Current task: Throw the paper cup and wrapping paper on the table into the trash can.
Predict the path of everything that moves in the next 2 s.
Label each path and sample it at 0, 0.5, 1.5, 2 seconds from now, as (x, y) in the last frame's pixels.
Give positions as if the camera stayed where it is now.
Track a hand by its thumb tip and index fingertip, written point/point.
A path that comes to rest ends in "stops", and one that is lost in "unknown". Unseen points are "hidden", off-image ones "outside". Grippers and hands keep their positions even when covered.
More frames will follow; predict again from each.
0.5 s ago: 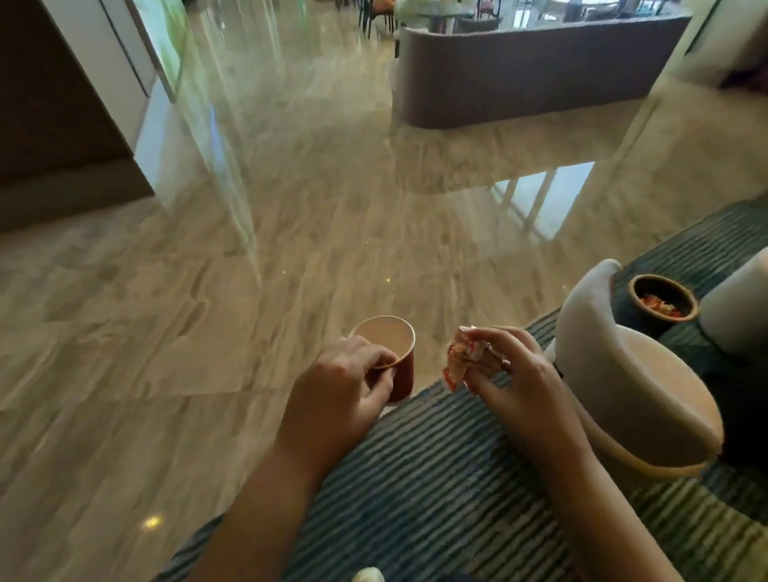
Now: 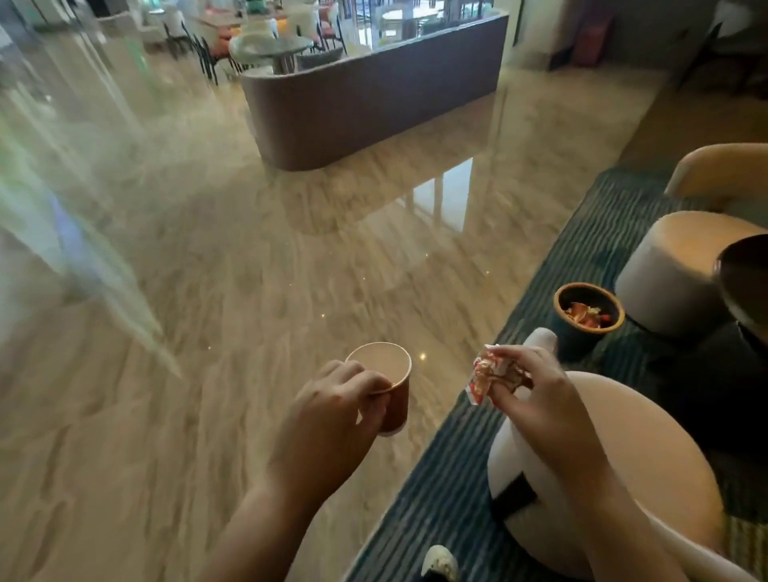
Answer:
red paper cup: (382, 384) (425, 191) (591, 152) (598, 208)
crumpled red and white wrapping paper: (492, 376) (495, 212) (624, 185) (608, 230)
left hand: (377, 403)/(386, 395) (421, 202)/(425, 197) (590, 151)/(593, 155) (595, 206)/(597, 209)
right hand: (486, 385)/(487, 350) (492, 220)/(494, 199) (619, 186)/(632, 180) (605, 227)/(616, 231)

